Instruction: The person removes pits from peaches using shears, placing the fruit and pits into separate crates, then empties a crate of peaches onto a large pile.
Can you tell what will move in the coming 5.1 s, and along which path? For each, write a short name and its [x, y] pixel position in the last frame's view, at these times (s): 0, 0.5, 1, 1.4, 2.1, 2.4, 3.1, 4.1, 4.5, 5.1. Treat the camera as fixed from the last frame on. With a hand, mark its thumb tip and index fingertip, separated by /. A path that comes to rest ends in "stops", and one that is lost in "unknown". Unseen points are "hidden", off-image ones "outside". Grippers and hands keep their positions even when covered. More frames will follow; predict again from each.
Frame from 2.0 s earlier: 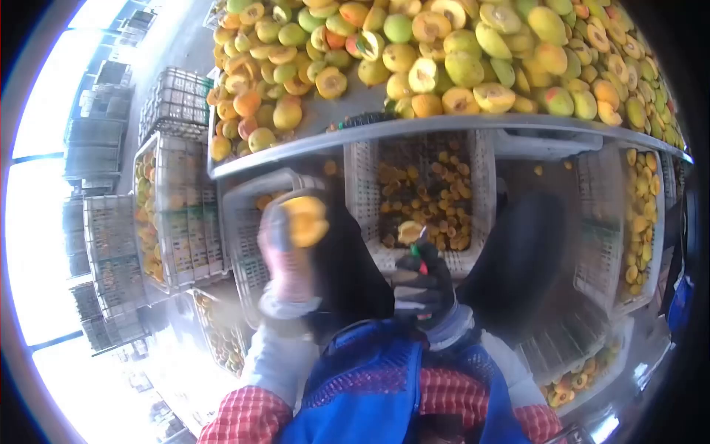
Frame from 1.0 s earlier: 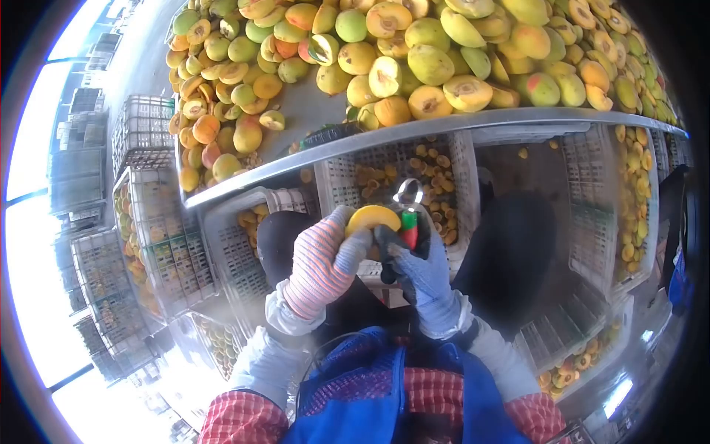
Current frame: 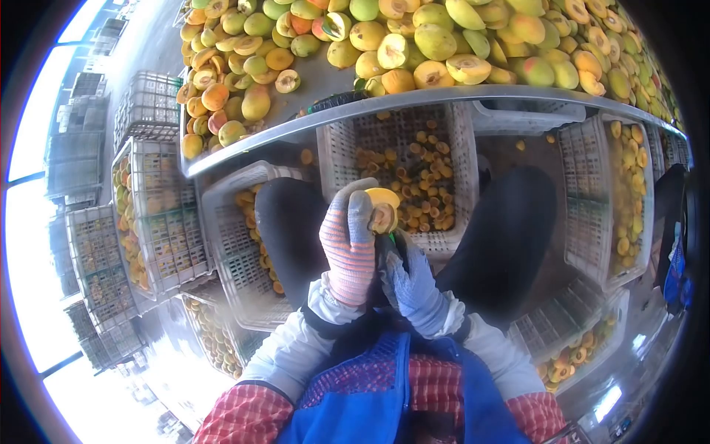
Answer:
pitting tool with red and green handle: [392, 236] [388, 252] [383, 249] [396, 229] [410, 199] [405, 173] [378, 233] [382, 252] stops
yellow peach half: [379, 210] [382, 217] [375, 221] [284, 232] hidden hidden hidden hidden hidden hidden
small yellow-green peach half: [287, 81] [287, 81] [287, 81] [287, 81] [314, 82] [370, 161] [365, 209] [378, 224] [384, 227] [380, 233]
peach pit: [380, 218] [377, 222] [373, 227] [322, 220] hidden hidden hidden hidden hidden hidden
left hand: [360, 197]/[372, 187] [378, 198]/[391, 195] [363, 196]/[394, 208] [264, 218]/[283, 211] [319, 95]/[314, 73] [378, 177]/[380, 140] [351, 181]/[376, 195] [376, 195]/[389, 220] [384, 196]/[396, 224] [374, 193]/[395, 234]
right hand: [380, 254]/[384, 228] [396, 248]/[372, 267] [396, 237]/[398, 272] [408, 220]/[396, 241] [414, 188]/[395, 207] [393, 186]/[382, 181] [370, 248]/[362, 242] [390, 265]/[372, 269] [391, 263]/[377, 275] [393, 243]/[391, 278]

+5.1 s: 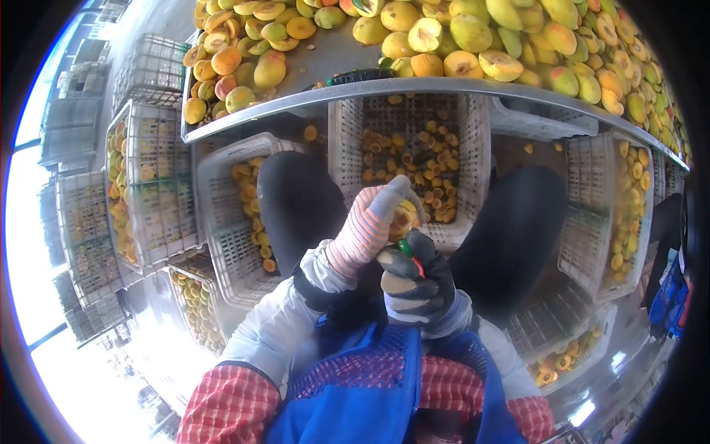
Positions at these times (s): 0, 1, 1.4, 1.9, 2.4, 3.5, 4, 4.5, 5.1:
pitting tool with red and green handle: [404, 244] [424, 210] [425, 205] [397, 194] [397, 207] [397, 246] [402, 247] [427, 225] [415, 207]
orange-red peach half: [270, 70] [270, 70] [273, 57] [384, 166] [396, 179] [390, 211] [395, 217] [346, 200] hidden
peach pit: hidden hidden hidden [389, 166] [401, 181] hidden hidden [456, 199] hidden
left hand: [401, 175]/[414, 222] [231, 177]/[224, 176] [294, 60]/[268, 54] [368, 132]/[389, 137] [392, 169]/[399, 151] [395, 196]/[405, 189] [401, 203]/[410, 201] [318, 178]/[346, 178] outside
right hand: [414, 230]/[412, 267] [431, 202]/[413, 214] [430, 191]/[413, 205] [390, 206]/[380, 194] [405, 218]/[388, 212] [409, 231]/[413, 269] [412, 236]/[418, 272] [439, 216]/[438, 247] [417, 194]/[405, 205]

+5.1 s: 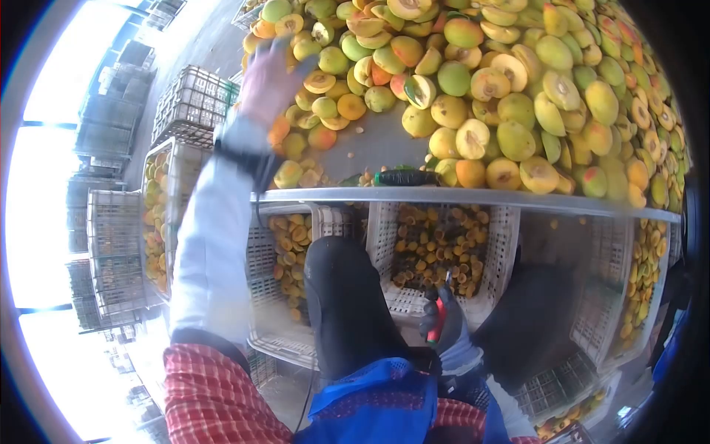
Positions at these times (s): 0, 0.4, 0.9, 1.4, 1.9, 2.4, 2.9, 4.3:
pitting tool with red and green handle: [442, 300] [444, 289] [446, 298] [420, 302] [421, 327] [421, 332] [421, 349] [435, 323]
green peach half: hidden hidden hidden [416, 289] [413, 312] [418, 321] [423, 324] [424, 315]
left hand: [313, 58]/[285, 36] [349, 30]/[333, 18] [360, 90]/[343, 69] [414, 263]/[418, 261] [404, 288]/[420, 294] [425, 295]/[431, 310] [417, 303]/[431, 312] [417, 309]/[431, 299]
right hand: [445, 289]/[433, 297] [451, 279]/[436, 286] [452, 287]/[436, 294] [419, 315]/[415, 292] [412, 341]/[417, 319] [420, 347]/[413, 328] [419, 360]/[410, 361] [411, 333]/[429, 315]

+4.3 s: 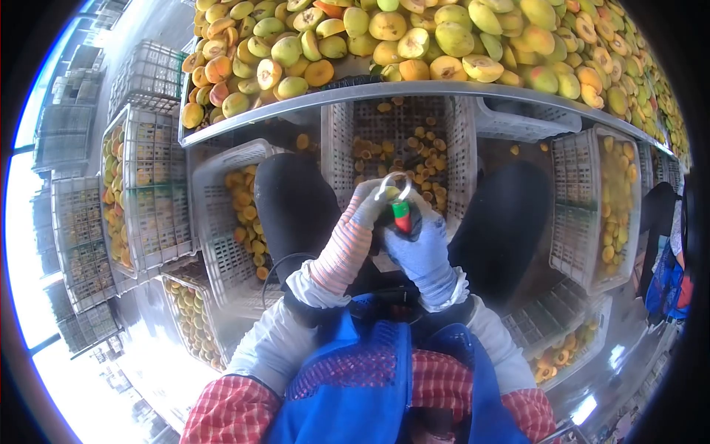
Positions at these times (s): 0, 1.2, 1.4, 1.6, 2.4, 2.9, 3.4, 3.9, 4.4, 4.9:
pitting tool with red and green handle: [401, 209] [424, 176] [398, 160] [388, 174] [394, 224] [385, 231] [382, 234] [388, 226] [402, 202] [408, 156]
yellow-green peach half: [292, 88] [292, 70] [335, 118] [376, 152] [388, 192] [379, 202] [382, 204] [256, 181] hidden hidden
orange peach half: [268, 73] [268, 73] [268, 73] [268, 73] [268, 73] [268, 73] [268, 73] [268, 73] [275, 66] [375, 156]
peach pit: hidden hidden [338, 114] [378, 150] hidden hidden hidden [425, 198] hidden hidden
left hand: [377, 187]/[391, 184] [308, 71]/[292, 55] [330, 98]/[345, 95] [359, 120]/[385, 128] [390, 164]/[401, 180] [381, 183]/[389, 196] [375, 178]/[394, 201] [246, 164]/[257, 159] [282, 68]/[267, 54] [379, 152]/[372, 143]
right hand: [376, 224]/[393, 200] [414, 182]/[410, 173] [411, 171]/[391, 159] [381, 192]/[381, 178] [405, 208]/[389, 245] [391, 217]/[390, 245] [389, 222]/[383, 255] [393, 215]/[386, 229] [410, 186]/[390, 201] [384, 175]/[394, 160]

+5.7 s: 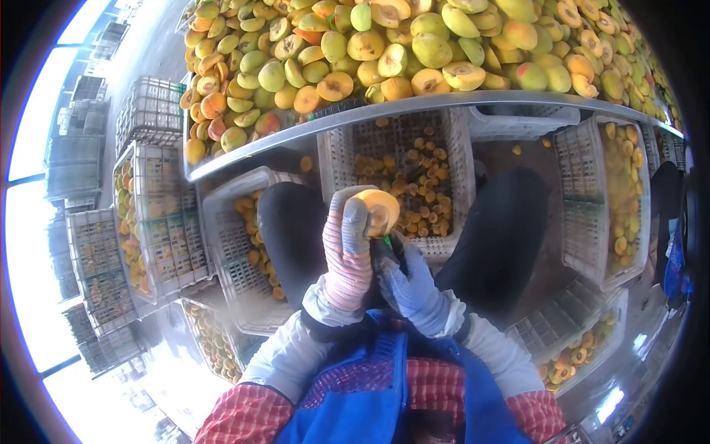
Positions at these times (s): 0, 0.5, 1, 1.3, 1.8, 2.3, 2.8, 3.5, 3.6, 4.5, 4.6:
pitting tool with red and green handle: [387, 239] [379, 250] [403, 249] [399, 224] [409, 216] [417, 215] [376, 239] [385, 246] [387, 247] [399, 259] [416, 255]
orange peach half: [376, 212] [378, 218] [368, 234] [224, 205] hidden hidden hidden hidden hidden hidden hidden
yellow peach half: hidden hidden hidden hidden hidden [297, 109] [359, 216] [372, 220] [374, 221] [384, 220] [369, 228]
peach pit: [376, 219] [390, 219] [405, 220] hidden hidden hidden hidden hidden hidden hidden hidden
peach pit: hidden hidden hidden hidden hidden hidden [360, 220] [372, 225] [374, 226] [386, 233] [406, 231]
left hand: [352, 202]/[370, 193] [378, 194]/[388, 203] [347, 209]/[378, 212] [232, 202]/[214, 200] [284, 81]/[261, 60] [307, 125]/[296, 94] [328, 197]/[358, 192] [344, 206]/[366, 199] [350, 204]/[372, 199] [362, 198]/[393, 206] [345, 207]/[368, 210]
right hand: [375, 258]/[375, 234] [389, 256]/[367, 258] [419, 238]/[407, 275] [408, 212]/[396, 236] [409, 201]/[393, 212] [405, 211]/[401, 207] [368, 255]/[367, 248] [373, 263]/[376, 239] [375, 265]/[374, 244] [415, 244]/[415, 288] [422, 231]/[420, 271]

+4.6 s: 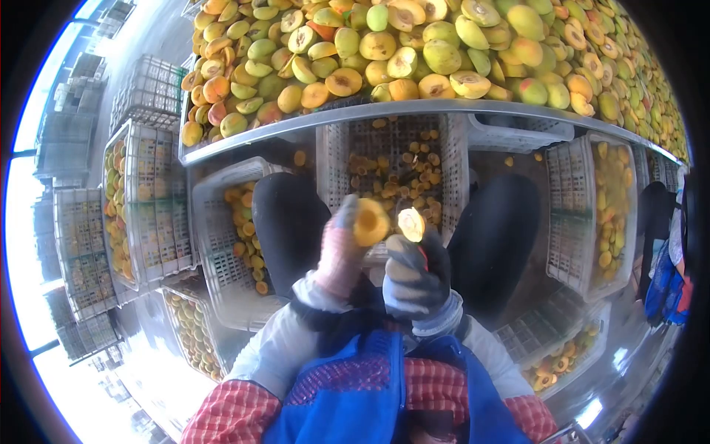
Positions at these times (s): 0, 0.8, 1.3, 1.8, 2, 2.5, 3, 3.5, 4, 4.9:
pitting tool with red and green handle: [419, 249] [409, 205] [383, 213] [393, 226] [406, 224] [385, 244] [387, 253] [416, 252] [368, 230] [404, 197]
golden peach half: [290, 99] [294, 91] [368, 186] [386, 201] [366, 206] [376, 219] [387, 228] [382, 216] hidden hidden
deep orange peach half: [314, 95] [314, 95] [314, 95] [314, 95] [314, 95] [314, 95] [314, 95] [314, 95] [314, 95] [368, 212]
peach pit: hidden hidden [370, 190] [367, 202] [365, 206] [375, 222] [392, 221] [411, 219] hidden hidden
left hand: [346, 199]/[367, 205] [301, 104]/[293, 81] [349, 165]/[372, 165] [382, 191]/[387, 191] [353, 180]/[375, 188] [358, 194]/[381, 199] [380, 200]/[396, 214] [363, 185]/[394, 199] [258, 145]/[257, 122] [388, 235]/[381, 182]
right hand: [425, 226]/[423, 264] [413, 193]/[391, 213] [371, 229]/[373, 213] [379, 228]/[391, 216] [387, 240]/[393, 230] [371, 260]/[374, 244] [391, 263]/[374, 275] [424, 239]/[423, 280] [360, 242]/[371, 223] [398, 215]/[388, 203]

